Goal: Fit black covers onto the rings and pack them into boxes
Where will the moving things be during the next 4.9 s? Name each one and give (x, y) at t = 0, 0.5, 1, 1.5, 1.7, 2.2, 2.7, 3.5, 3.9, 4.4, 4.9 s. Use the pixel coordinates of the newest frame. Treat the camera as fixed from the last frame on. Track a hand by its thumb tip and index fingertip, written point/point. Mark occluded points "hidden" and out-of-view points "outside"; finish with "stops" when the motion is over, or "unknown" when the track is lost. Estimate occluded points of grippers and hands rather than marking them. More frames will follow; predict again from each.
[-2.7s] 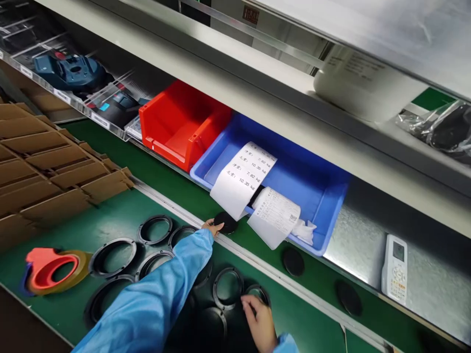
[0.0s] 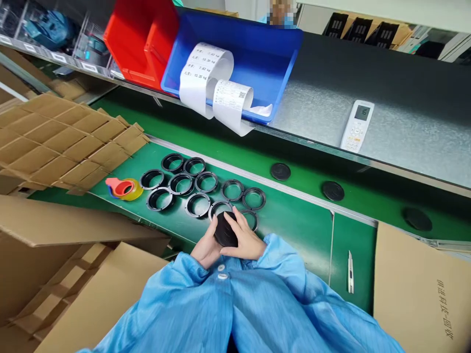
black round vent cover: (227, 230) (251, 197) (272, 201) stops
black round vent cover: (280, 171) (280, 171) (280, 171) (274, 167) (262, 164) (217, 215) (218, 244) (224, 247) (244, 221) (243, 224) (241, 226)
black plastic ring: (248, 221) (248, 221) (248, 221) (248, 221) (248, 221) (248, 221) (248, 221) (248, 221) (248, 221) (248, 221) (241, 230)
left hand: (219, 216)/(233, 215) (222, 217)/(228, 217) (219, 220)/(226, 217) (220, 213)/(225, 212) (223, 208)/(225, 207) (189, 204)/(217, 197) (189, 227)/(223, 220) (213, 224)/(234, 227) (207, 224)/(217, 225) (208, 227)/(215, 228) (244, 225)/(238, 216)
right hand: (219, 257)/(223, 217) (242, 206)/(253, 185) (263, 196)/(271, 184) (280, 167)/(282, 172) (263, 166)/(268, 173) (235, 209)/(230, 204) (227, 234)/(216, 235) (223, 277)/(219, 233) (238, 236)/(245, 208) (233, 228)/(240, 207) (239, 243)/(243, 207)

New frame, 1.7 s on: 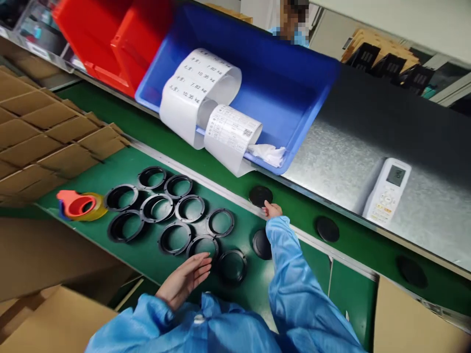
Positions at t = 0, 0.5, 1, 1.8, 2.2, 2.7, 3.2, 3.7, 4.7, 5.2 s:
black round vent cover: (262, 243) (262, 243) (262, 243) (262, 243) (262, 243) (262, 243) (262, 243) (262, 243) (260, 241) (264, 254)
black round vent cover: (261, 196) (194, 286) (190, 340) (199, 324) (230, 266) (229, 271) (226, 283) (213, 301) (208, 297) outside
black plastic ring: (262, 246) (262, 246) (262, 246) (262, 246) (262, 246) (262, 246) (262, 246) (262, 246) (259, 244) (263, 259)
black plastic ring: (232, 266) (232, 266) (232, 266) (232, 266) (232, 266) (232, 266) (225, 283) (215, 300) (209, 295) outside
left hand: (205, 259)/(208, 254) (155, 273)/(199, 252) (146, 317)/(201, 294) (188, 294)/(216, 292) (181, 284)/(195, 278) (182, 284)/(192, 283) (230, 292)/(224, 265) (208, 317)/(207, 281) (218, 325)/(210, 273) outside
right hand: (261, 198)/(266, 207) (220, 287)/(214, 271) outside/(186, 331) outside/(193, 307) (220, 288)/(234, 251) (215, 277)/(227, 248) (220, 311)/(231, 259) (222, 300)/(222, 283) (266, 228)/(265, 224) (257, 261)/(269, 234)

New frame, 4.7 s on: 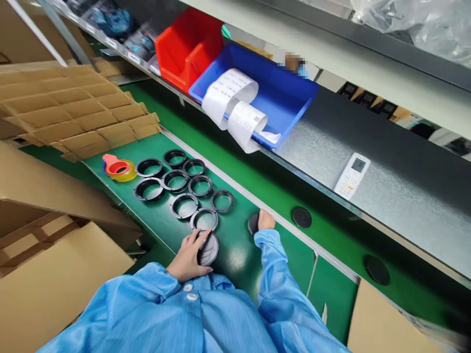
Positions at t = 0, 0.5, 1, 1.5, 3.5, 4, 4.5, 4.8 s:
black round vent cover: (255, 224) (256, 235) (172, 236) (24, 232) hidden hidden hidden hidden
black round vent cover: (207, 249) (96, 277) outside outside hidden hidden hidden hidden
black round vent cover: (301, 217) (301, 217) (301, 217) (301, 217) (301, 217) (301, 217) (283, 198) (202, 240)
black plastic ring: (255, 227) (257, 237) (185, 236) (60, 232) hidden hidden hidden hidden
black plastic ring: (207, 252) (110, 270) outside (6, 251) hidden hidden hidden hidden
left hand: (211, 270)/(212, 230) (125, 282)/(81, 257) outside (24, 251)/outside unknown
right hand: (263, 212)/(262, 211) (251, 239)/(265, 218) (180, 245)/(192, 214) (46, 244)/(53, 216) (162, 257)/(163, 254) (293, 222)/(289, 224) (274, 203)/(275, 212) (218, 241)/(221, 247)

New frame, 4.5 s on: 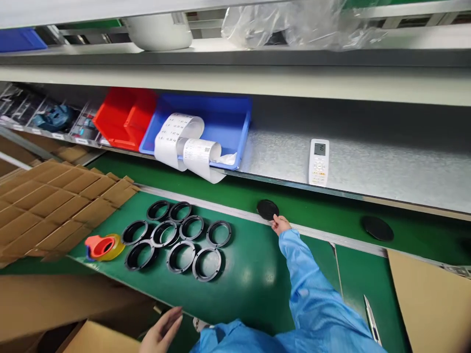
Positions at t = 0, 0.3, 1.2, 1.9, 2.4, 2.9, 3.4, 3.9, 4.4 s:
black round vent cover: (268, 209) (197, 293) outside outside outside outside (181, 347) (176, 342) (197, 270)
left hand: (188, 312)/(188, 306) (171, 286)/(202, 273) outside/(170, 339) (149, 338)/(184, 319) (149, 335)/(181, 314) (150, 336)/(183, 310) (160, 329)/(192, 306) (164, 326)/(181, 315) (157, 323)/(176, 309)
right hand: (267, 214)/(272, 223) (216, 288)/(224, 291) outside/(171, 348) (198, 334)/(185, 331) (195, 329)/(183, 327) (194, 331)/(181, 328) (203, 324)/(189, 325) outside/(177, 337) (189, 296)/(197, 255)

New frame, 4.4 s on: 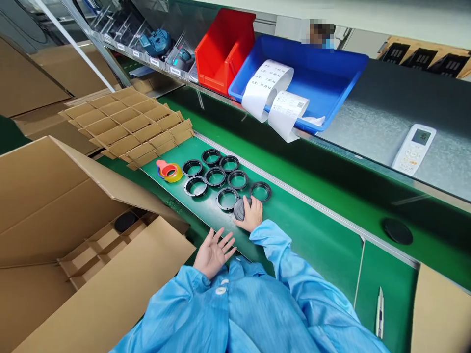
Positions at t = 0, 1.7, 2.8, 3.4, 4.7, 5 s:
black round vent cover: (242, 209) (263, 226) (263, 226) (263, 226) (264, 234) (217, 235)
black round vent cover: (397, 231) (373, 186) (250, 277) (243, 241) (261, 198) (247, 214)
black plastic ring: (244, 213) (244, 213) (244, 213) (244, 213) (264, 236) (217, 238)
black plastic ring: (260, 192) (260, 192) (260, 192) (260, 192) (267, 204) (258, 211)
left hand: (215, 230)/(225, 228) (246, 226)/(240, 225) (221, 234)/(246, 231) (230, 221)/(245, 222) (275, 229)/(274, 217) (229, 255)/(215, 220)
right hand: (233, 225)/(243, 199) (330, 197)/(330, 203) (259, 241)/(243, 238) (239, 264)/(237, 232) (260, 206)/(268, 190) (250, 213)/(264, 195)

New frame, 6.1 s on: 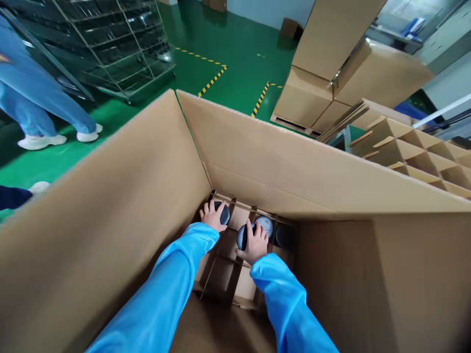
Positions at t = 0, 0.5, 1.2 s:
black round vent cover: (248, 237) (243, 218) (241, 220)
right hand: (236, 251)/(249, 221) (233, 226)/(241, 211) (235, 241)/(241, 229)

